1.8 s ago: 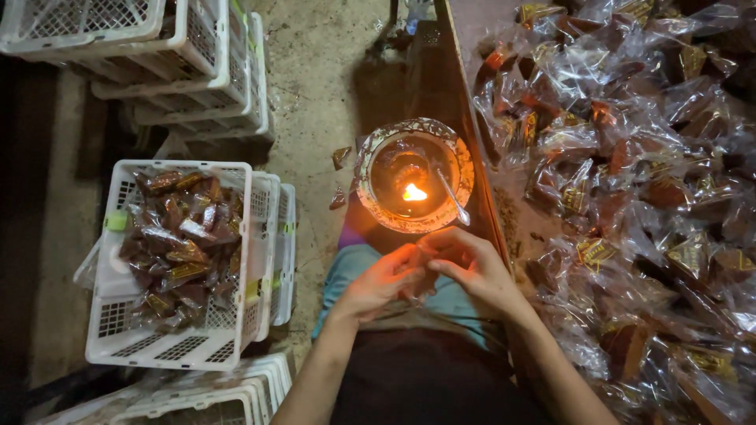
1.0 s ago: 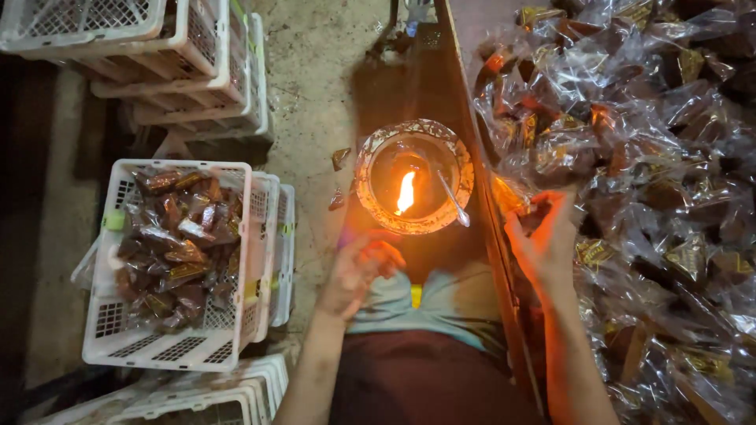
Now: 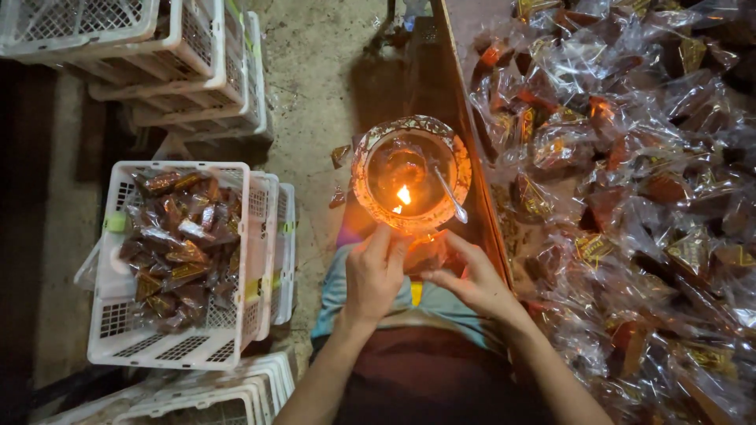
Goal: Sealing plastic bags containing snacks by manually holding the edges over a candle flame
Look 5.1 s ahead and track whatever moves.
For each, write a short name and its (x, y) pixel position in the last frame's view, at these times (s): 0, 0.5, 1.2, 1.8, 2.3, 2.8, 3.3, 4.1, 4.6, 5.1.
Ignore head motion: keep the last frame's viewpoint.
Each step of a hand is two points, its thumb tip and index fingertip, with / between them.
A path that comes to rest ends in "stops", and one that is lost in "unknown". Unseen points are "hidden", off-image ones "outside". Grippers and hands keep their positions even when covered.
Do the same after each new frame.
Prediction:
brown snack in clear plastic bag: (423, 251) (425, 250) (429, 253) (350, 259) (390, 251) (410, 244) (423, 244) (433, 242) (416, 261) (420, 268)
left hand: (407, 236)/(402, 245) (423, 254)/(413, 246) (431, 253)/(428, 254) (362, 262)/(360, 263) (405, 249)/(402, 272) (398, 245)/(395, 243) (395, 245)/(393, 255) (367, 229)/(353, 244) (395, 231)/(398, 230) (427, 268)/(419, 243)
right hand: (416, 280)/(422, 263) (417, 274)/(424, 216) (418, 273)/(418, 238) (466, 268)/(447, 212) (469, 230)/(444, 215) (426, 261)/(428, 229) (441, 242)/(451, 243) (442, 234)/(432, 234) (426, 260)/(415, 252) (423, 272)/(421, 245)

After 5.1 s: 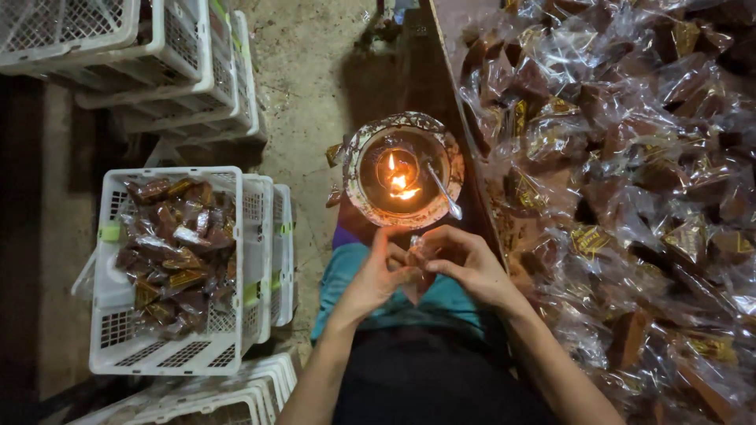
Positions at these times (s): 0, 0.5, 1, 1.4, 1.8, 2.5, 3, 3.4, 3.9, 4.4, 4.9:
brown snack in clear plastic bag: (416, 267) (132, 262) (122, 282) stops
brown snack in clear plastic bag: (528, 191) (528, 191) (457, 239) (430, 263) (409, 249) (410, 283) (419, 250) (418, 253) (428, 234) (421, 244) (411, 262)
left hand: (423, 266)/(415, 240) (206, 301)/(254, 216) (440, 278)/(432, 228) (431, 270)/(430, 245) (423, 252)/(400, 252) (393, 267)/(397, 272) (401, 251)/(398, 256) (406, 256)/(381, 275) (365, 231)/(352, 241) (381, 230)/(372, 235) (393, 234)/(395, 233)
right hand: (419, 270)/(417, 243) (550, 222)/(566, 184) (473, 234)/(473, 252) (442, 259)/(451, 281) (427, 256)/(426, 242) (418, 302)/(412, 272) (433, 248)/(442, 245) (442, 236)/(451, 237) (420, 250)/(426, 246) (433, 230)/(433, 255) (428, 266)/(414, 259)

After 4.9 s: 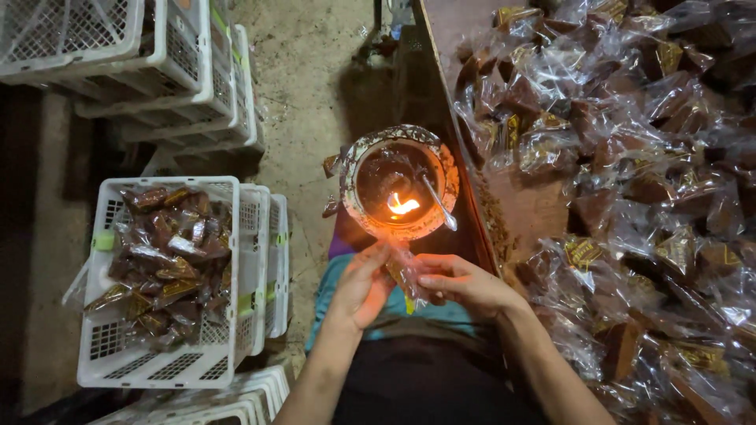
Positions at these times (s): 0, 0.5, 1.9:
left hand: (387, 244)/(388, 244) (420, 274)/(426, 259) (320, 250)/(328, 248)
right hand: (422, 277)/(408, 270) (432, 275)/(428, 259) (569, 241)/(574, 233)

